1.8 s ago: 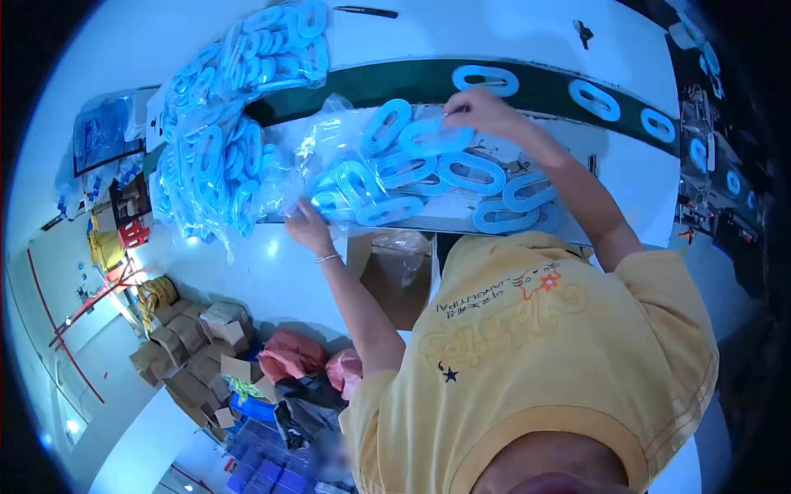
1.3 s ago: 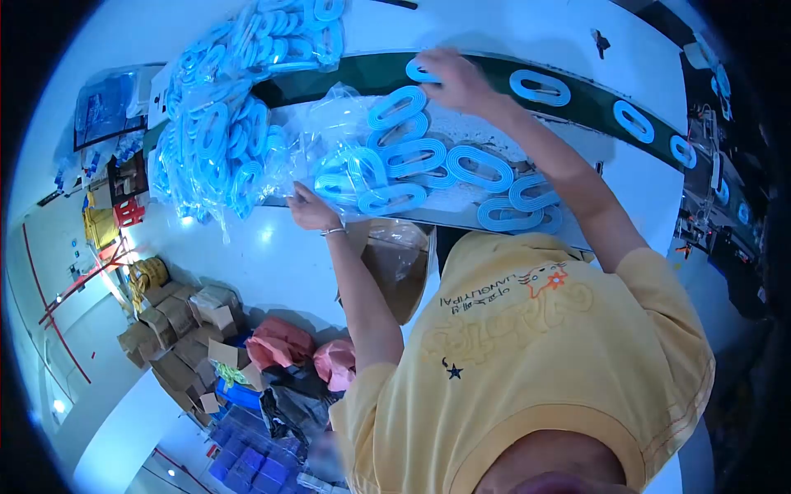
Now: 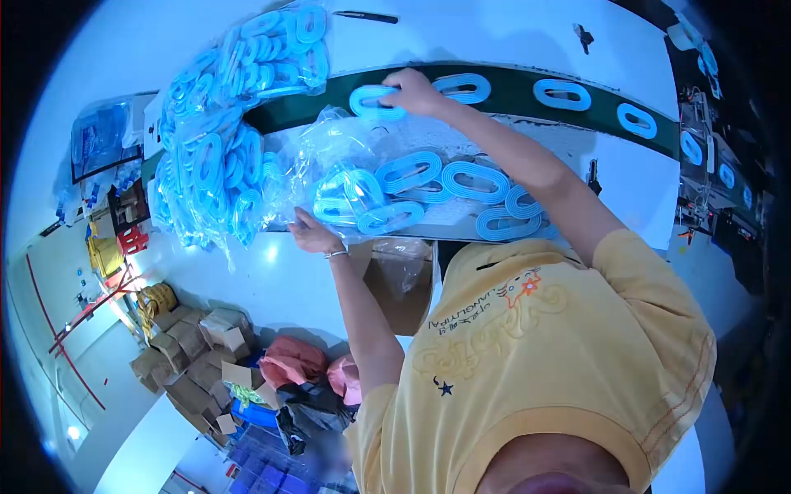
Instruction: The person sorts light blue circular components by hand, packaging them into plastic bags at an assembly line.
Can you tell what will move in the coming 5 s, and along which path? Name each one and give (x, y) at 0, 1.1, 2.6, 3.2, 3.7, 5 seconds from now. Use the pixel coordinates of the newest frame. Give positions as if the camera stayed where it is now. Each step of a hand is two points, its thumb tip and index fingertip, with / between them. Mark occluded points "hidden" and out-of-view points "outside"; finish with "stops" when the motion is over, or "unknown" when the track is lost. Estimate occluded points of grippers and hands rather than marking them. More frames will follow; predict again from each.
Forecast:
clear plastic bag: (324, 170) (324, 169) (326, 171) (327, 171) (330, 172) (287, 203)
light blue oval ring: (377, 103) (651, 134) stops
light blue oval ring: (475, 183) (475, 183) (381, 89) (447, 99) stops
light blue oval ring: (423, 193) (423, 193) (423, 193) (382, 102) (375, 91) (375, 91)
light blue oval ring: (529, 200) (529, 200) (529, 200) (529, 200) (529, 197) (412, 89)
light blue oval ring: (508, 224) (508, 224) (508, 224) (508, 224) (508, 224) (387, 144)
left hand: (295, 211)/(305, 225) (296, 210)/(304, 224) (295, 208)/(304, 224) (295, 209)/(304, 224) (295, 210)/(303, 223) (261, 210)/(263, 218)
right hand: (386, 105)/(385, 95) (448, 147)/(434, 120) (392, 99)/(376, 80) (394, 118)/(379, 101) (522, 200)/(495, 169) (397, 161)/(389, 133)

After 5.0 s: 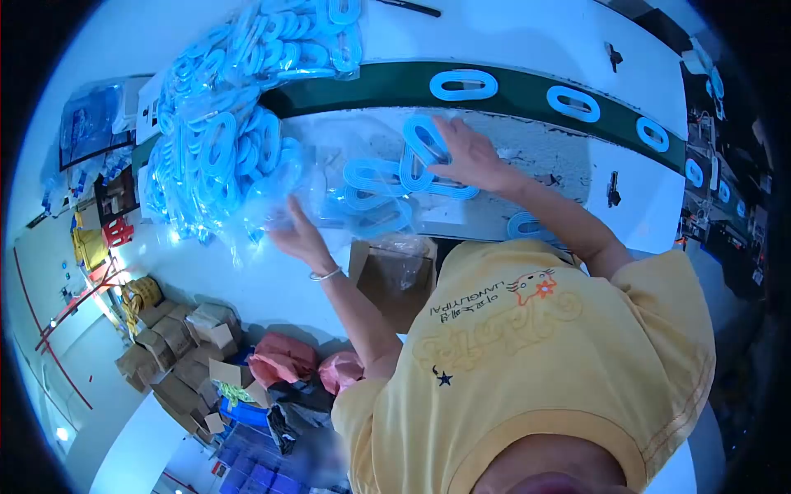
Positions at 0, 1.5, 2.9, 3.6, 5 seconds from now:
clear plastic bag: (315, 195) (334, 185) (298, 216) (303, 241) (259, 264)
light blue oval ring: (426, 140) (510, 90) (510, 90) (510, 90) hidden
light blue oval ring: (415, 163) (378, 90) (536, 103) stops
light blue oval ring: hidden (381, 169) (310, 95) (581, 113) (581, 113)
light blue oval ring: hidden hidden (370, 170) (373, 171) (498, 92)
light blue oval ring: (447, 185) (447, 185) (447, 185) (447, 185) (428, 148)
left hand: (285, 201)/(285, 210) (317, 197)/(321, 212) (271, 255)/(281, 258) (268, 283)/(274, 288) (228, 274)/(247, 289)
right hand: (441, 158)/(435, 128) (396, 84)/(403, 60) (339, 108)/(334, 90) (399, 164)/(384, 150) (441, 147)/(434, 130)

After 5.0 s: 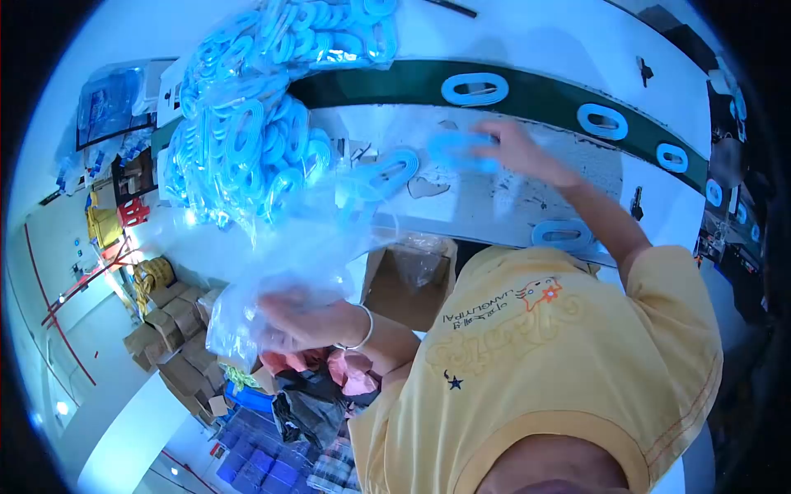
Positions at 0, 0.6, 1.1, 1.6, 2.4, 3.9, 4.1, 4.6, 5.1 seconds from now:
clear plastic bag: (290, 262) (275, 256) (272, 256) (274, 248) (274, 279) hidden hidden hidden hidden
light blue oval ring: (463, 151) (694, 188) (694, 188) (694, 188) (694, 188) (694, 188) (694, 188) hidden hidden
light blue oval ring: (389, 173) (365, 177) (366, 97) (648, 162) stops
light blue oval ring: hidden hidden (378, 170) (372, 170) (719, 194) stops
light blue oval ring: hidden (354, 207) (354, 207) (354, 207) (344, 197) (559, 88) stops
light blue oval ring: (562, 235) (562, 235) (562, 235) (562, 235) (562, 235) (483, 143) (394, 104) (440, 72) (440, 72)
light blue oval ring: hidden hidden hidden hidden hidden (561, 232) (550, 225) (527, 212) (395, 87)
left hand: (257, 271)/(276, 286) (246, 278)/(268, 291) (239, 290)/(260, 301) (244, 277)/(257, 288) (244, 332)/(241, 327) (523, 240)/(522, 220) (555, 229)/(562, 203) (506, 207)/(502, 199) (311, 90)/(319, 91)
right hand: (476, 151)/(470, 133) (404, 176)/(378, 154) (397, 92)/(387, 82) (392, 164)/(371, 146) (375, 184)/(354, 179) (496, 124)/(497, 123) (408, 87)/(408, 88) (471, 119)/(463, 105) (397, 82)/(398, 80)

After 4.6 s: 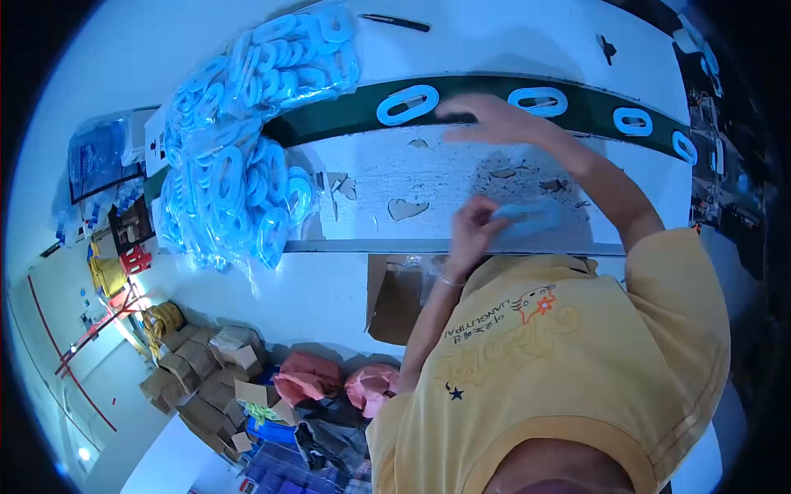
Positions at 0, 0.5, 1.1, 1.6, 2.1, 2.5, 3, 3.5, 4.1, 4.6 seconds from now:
plastic bag full of blue rings: (300, 59) (300, 59) (277, 57) (274, 63) (361, 228) (480, 257) (523, 226) (520, 209) (529, 215) (515, 224)
light blue oval ring: (525, 219) (374, 108) (498, 97) stops
left hand: (503, 220)/(498, 213) (286, 127)/(295, 126) (280, 81)/(281, 81) (291, 178)/(304, 175) (359, 190)/(384, 191) (326, 339)/(363, 303) (548, 240)/(545, 255) (544, 201)/(542, 201) (554, 208)/(547, 212) (542, 219)/(538, 224)
right hand: (454, 133)/(443, 120) (373, 105)/(374, 102) (315, 44)/(320, 51) (239, 83)/(239, 75) (451, 440)/(463, 431) (651, 373)/(652, 356) (598, 221)/(593, 219) (569, 204)/(559, 208) (561, 208)/(571, 213) (549, 221)/(561, 227)

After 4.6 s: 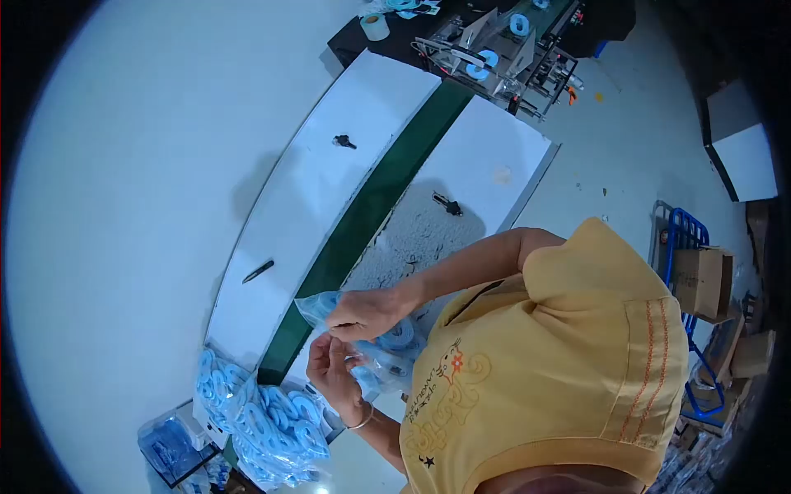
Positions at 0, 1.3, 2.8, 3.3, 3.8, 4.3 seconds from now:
plastic bag full of blue rings: (365, 336) (342, 342) (331, 375) (359, 366) (364, 354) (355, 354)
light blue oval ring: hidden hidden (373, 196) (394, 164) stops
light blue oval ring: hidden hidden hidden (347, 325) (322, 248) (315, 223)
light blue oval ring: hidden hidden (308, 347) (292, 320) (292, 320) (296, 288)
left hand: (333, 338)/(336, 341) (296, 376)/(277, 371) (284, 413)/(287, 422) (327, 381)/(317, 391) (342, 371)/(331, 383) (357, 379)/(333, 385)
right hand: (342, 332)/(353, 325) (411, 292)/(411, 282) (370, 190)/(367, 190) (408, 289)/(391, 282) (374, 193)/(373, 187) (356, 245)/(342, 251)

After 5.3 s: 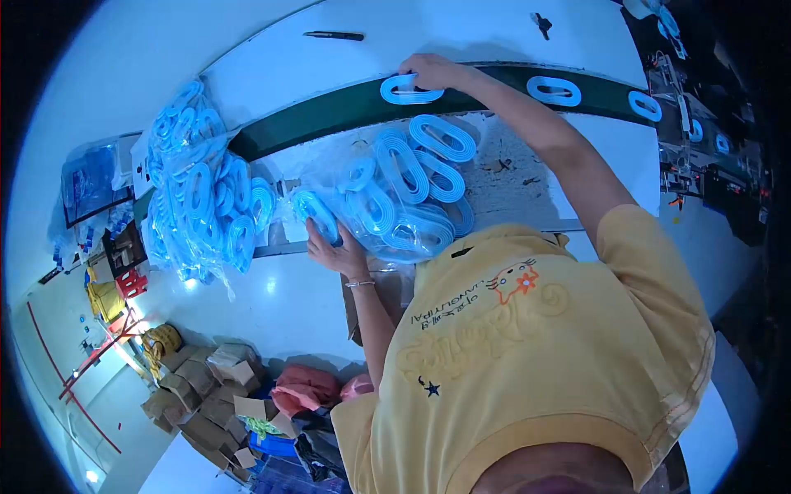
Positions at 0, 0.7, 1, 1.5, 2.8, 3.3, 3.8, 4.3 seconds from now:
plastic bag full of blue rings: (365, 204) (367, 202) (365, 204) (356, 210) (344, 205) (343, 198) (340, 201) (327, 206)
light blue oval ring: (412, 89) (494, 85) (494, 85) (494, 85) (494, 85) hidden hidden hidden
light blue oval ring: (442, 138) (397, 99) (382, 85) (650, 109) (650, 109) (650, 109) (650, 109) hidden
light blue oval ring: (439, 177) (439, 177) (439, 177) (446, 149) (591, 96) stops
light blue oval ring: hidden hidden hidden hidden (369, 138) (330, 103) (405, 91) (405, 91)
light blue oval ring: hidden hidden hidden hidden (409, 164) (409, 164) (421, 154) (343, 108)
left hand: (338, 224)/(310, 219) (338, 220)/(309, 218) (339, 222)/(310, 220) (296, 245)/(289, 243) (292, 225)/(293, 228) (290, 224)/(292, 227) (288, 231)/(278, 233) (289, 230)/(288, 232)
right hand: (417, 87)/(404, 71) (407, 108)/(392, 94) (384, 100)/(375, 91) (459, 148)/(451, 140) (392, 125)/(387, 114) (358, 91)/(360, 87) (429, 137)/(428, 132) (367, 102)/(368, 97)

